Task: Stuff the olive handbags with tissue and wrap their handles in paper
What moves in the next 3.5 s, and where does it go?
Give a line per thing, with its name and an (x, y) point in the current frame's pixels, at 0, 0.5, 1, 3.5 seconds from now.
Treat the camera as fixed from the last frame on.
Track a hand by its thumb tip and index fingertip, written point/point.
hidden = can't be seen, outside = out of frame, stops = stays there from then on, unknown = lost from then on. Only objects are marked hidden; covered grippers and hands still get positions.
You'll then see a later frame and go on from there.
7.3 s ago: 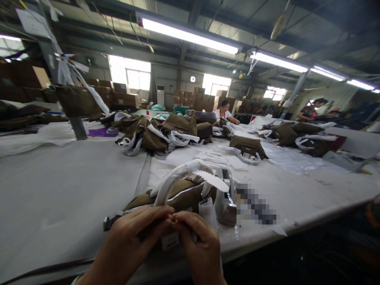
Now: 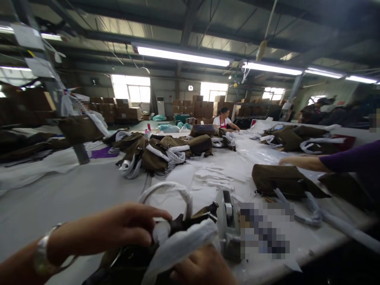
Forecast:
olive handbag with wrapped handles: (157, 253) (153, 250) (147, 262) hidden
left hand: (150, 241)/(167, 225) (115, 201)/(120, 196) (121, 220)/(120, 215) unknown
right hand: (169, 265)/(174, 266) (175, 253)/(174, 262) (170, 255)/(167, 261) unknown

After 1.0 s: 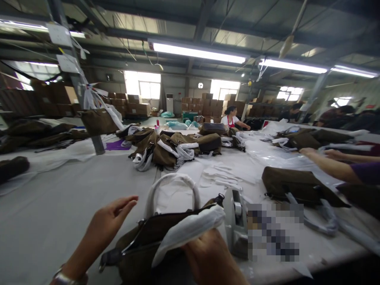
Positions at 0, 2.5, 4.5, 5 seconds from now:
olive handbag with wrapped handles: (163, 245) hidden hidden (185, 232)

